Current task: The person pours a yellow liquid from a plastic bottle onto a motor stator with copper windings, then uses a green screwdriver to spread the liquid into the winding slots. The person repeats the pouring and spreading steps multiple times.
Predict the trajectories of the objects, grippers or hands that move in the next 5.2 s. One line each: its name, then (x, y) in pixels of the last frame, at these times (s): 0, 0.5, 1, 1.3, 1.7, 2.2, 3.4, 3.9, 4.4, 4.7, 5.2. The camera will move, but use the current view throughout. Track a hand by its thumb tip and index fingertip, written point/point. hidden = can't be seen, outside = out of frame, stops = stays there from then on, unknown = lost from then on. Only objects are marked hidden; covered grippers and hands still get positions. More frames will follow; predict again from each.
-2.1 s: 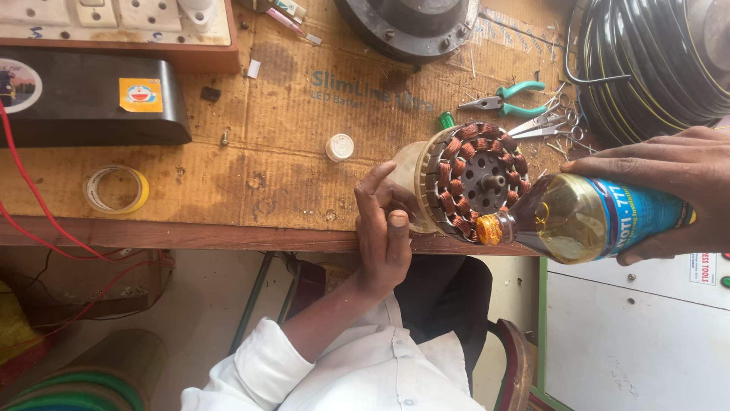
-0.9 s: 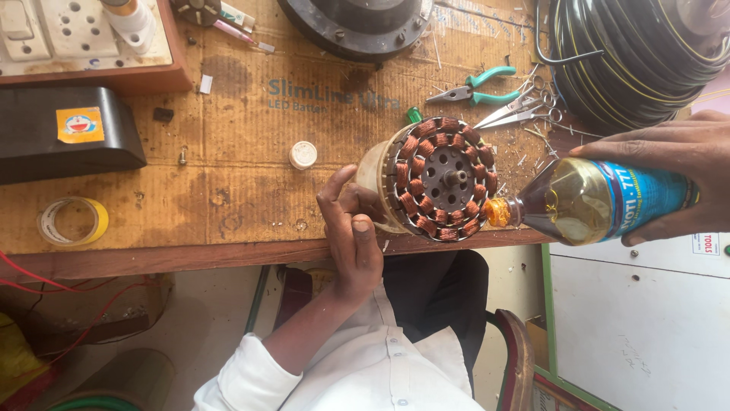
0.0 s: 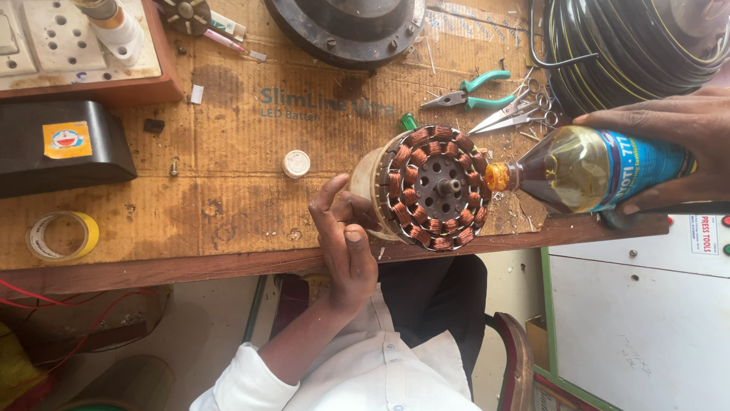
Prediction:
plastic bottle with blue label: (598, 169) (589, 141) (577, 122) (571, 115) (554, 112) (534, 115) (533, 129) (542, 134) (552, 152) (550, 149) (565, 182)
translucent plastic jar: (365, 191) (361, 185) (358, 182) (357, 180) (354, 181) (349, 185) (338, 179) (336, 183) (333, 183) (334, 187) (338, 188)
right hand: (622, 217)/(570, 122) (619, 192)/(571, 95) (605, 175)/(558, 80) (600, 165)/(553, 66) (595, 159)/(537, 62) (578, 160)/(510, 57) (586, 170)/(488, 77) (593, 178)/(497, 84) (615, 190)/(496, 101) (612, 198)/(494, 101) (623, 227)/(515, 127)

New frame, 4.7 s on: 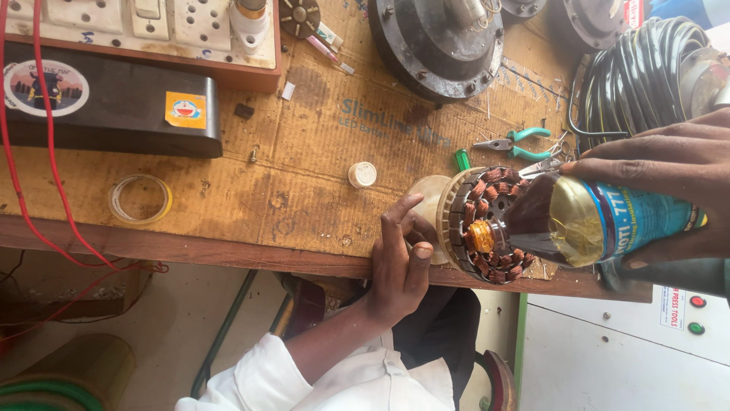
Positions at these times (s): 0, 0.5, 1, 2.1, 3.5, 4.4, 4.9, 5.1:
plastic bottle with blue label: (594, 218) (600, 250) (593, 255) (591, 283) (589, 256) (566, 254) (589, 258) (568, 249)
translucent plastic jar: (428, 215) (427, 214) (426, 215) (418, 218) (379, 220) stops
left hand: (424, 247)/(415, 194) (426, 247)/(415, 194) (424, 246)/(415, 196) (419, 250)/(407, 197) outside unknown
right hand: (642, 273)/(552, 166) (646, 300)/(561, 191) (644, 302)/(565, 197) (630, 328)/(569, 228) (577, 294)/(625, 259) (512, 278)/(585, 263) (581, 323)/(620, 248) (547, 299)/(601, 230)

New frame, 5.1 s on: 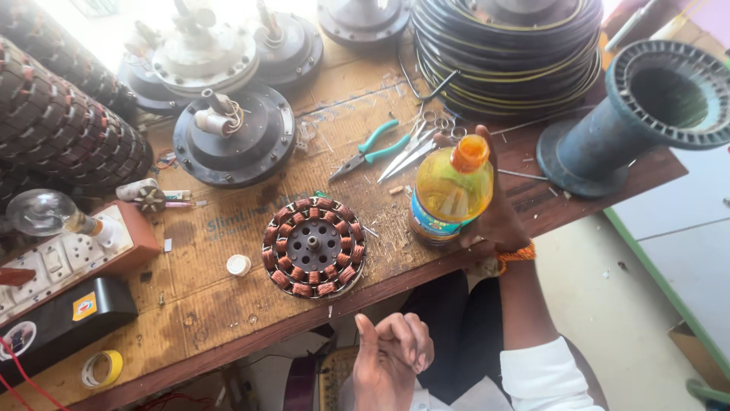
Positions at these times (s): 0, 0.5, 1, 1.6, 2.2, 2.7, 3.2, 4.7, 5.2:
plastic bottle with blue label: (453, 192) (476, 190) (467, 173) (347, 161) (357, 156) (379, 144) (403, 143) (465, 186) (449, 199)
translucent plastic jar: (297, 273) (297, 273) (297, 273) (306, 247) (307, 241) stops
left hand: (356, 316)/(404, 357) (419, 365)/(410, 358) (305, 303)/(235, 261) (344, 264)/(306, 236) (346, 267)/(302, 233) (344, 266)/(304, 233) (349, 266)/(306, 234) (358, 268)/(311, 236) (355, 268)/(309, 235)
right hand: (464, 246)/(476, 154) (457, 217)/(465, 146) (462, 212)/(442, 131) (386, 186)/(312, 129) (398, 174)/(324, 126) (422, 164)/(346, 113) (443, 169)/(375, 112) (510, 214)/(436, 148) (495, 226)/(418, 162)

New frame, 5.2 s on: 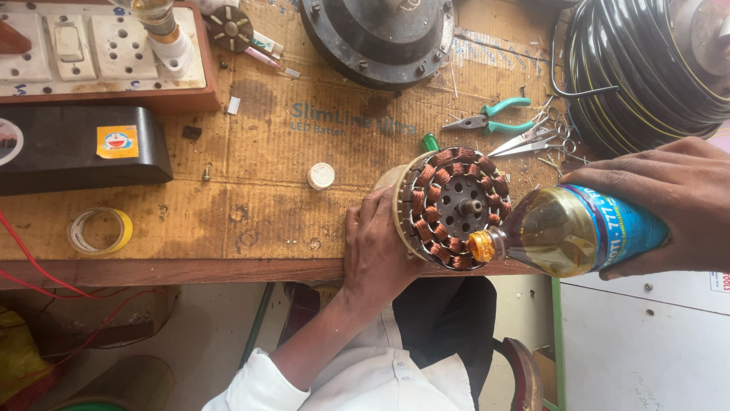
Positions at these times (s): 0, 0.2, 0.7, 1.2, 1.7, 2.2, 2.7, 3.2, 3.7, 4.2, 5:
plastic bottle with blue label: (576, 229) (572, 231) (597, 226) (594, 218) (597, 206) (593, 182) (579, 160) (562, 152) (548, 143) (543, 158) (572, 180)
left hand: (442, 249)/(411, 192) (440, 246)/(411, 191) (445, 255)/(414, 196) (449, 258)/(413, 199) (447, 260)/(415, 199) (454, 265)/(415, 200) (455, 264)/(415, 193) (453, 261)/(413, 190) (453, 263)/(414, 189) (452, 252)/(415, 192) (439, 240)/(418, 185)
right hand: (617, 281)/(561, 175) (616, 285)/(559, 177) (623, 280)/(589, 174) (625, 271)/(582, 167) (625, 261)/(584, 158) (620, 233)/(580, 134) (608, 212)/(571, 114) (592, 199)/(555, 101) (586, 191)/(532, 89) (584, 208)/(527, 97) (624, 233)/(536, 117)

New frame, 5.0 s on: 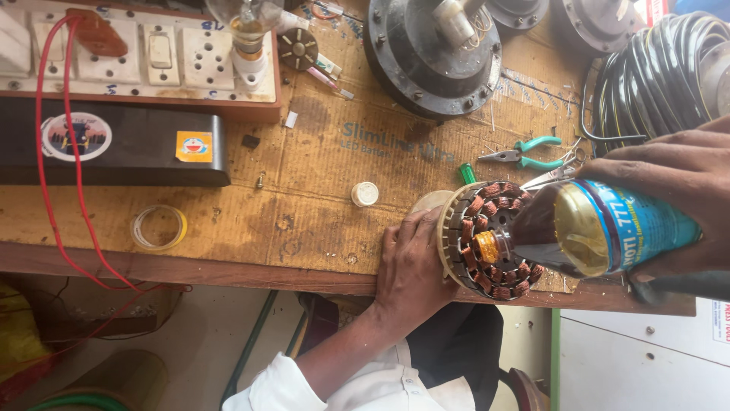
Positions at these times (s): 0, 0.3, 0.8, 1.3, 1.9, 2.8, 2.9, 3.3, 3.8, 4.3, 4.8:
plastic bottle with blue label: (599, 226) (610, 236) (608, 249) (614, 268) (626, 279) (599, 254) (598, 249) (602, 239) (595, 214) (602, 228) (602, 191)
right hand: (645, 281)/(569, 164) (656, 292)/(586, 173) (653, 307)/(588, 187) (658, 325)/(595, 203) (675, 336)/(612, 225) (648, 309)/(581, 196) (649, 303)/(579, 191) (654, 288)/(578, 180) (649, 264)/(568, 157) (655, 277)/(563, 169) (642, 240)/(578, 148)

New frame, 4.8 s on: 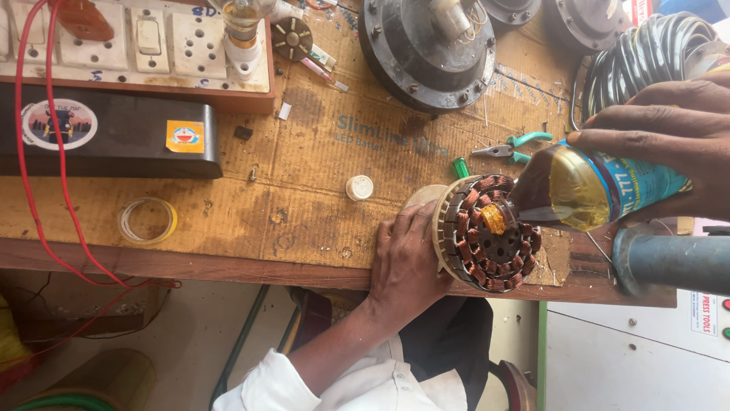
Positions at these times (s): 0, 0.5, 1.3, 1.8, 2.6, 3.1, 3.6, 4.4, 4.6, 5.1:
plastic bottle with blue label: (593, 183) (594, 183) (594, 182) (607, 190) (614, 241) (602, 258) (611, 248) (669, 283) (674, 278) (649, 264)
motor stator with copper windings: (489, 233) (489, 233) (489, 233) (489, 233) (489, 233) (489, 233) (489, 233) (415, 226) (397, 220) (411, 208)
translucent plastic jar: (427, 209) (426, 209) (424, 210) (417, 208) (413, 210) (412, 211) (410, 211) (400, 236) (398, 241) (393, 253)
left hand: (459, 266)/(446, 207) (460, 265)/(446, 210) (464, 266)/(445, 212) (461, 267)/(445, 214) (453, 269)/(440, 218) (453, 268)/(441, 219) (453, 271)/(437, 221) (365, 260)/(374, 217) (363, 258)/(369, 238) (369, 241)/(367, 207)
right hand: (632, 230)/(571, 140) (624, 228)/(578, 142) (614, 222)/(584, 138) (623, 234)/(597, 146) (623, 285)/(591, 189) (622, 300)/(573, 201) (604, 295)/(587, 198) (602, 288)/(686, 283) (612, 295)/(668, 309) (529, 234)/(535, 219)

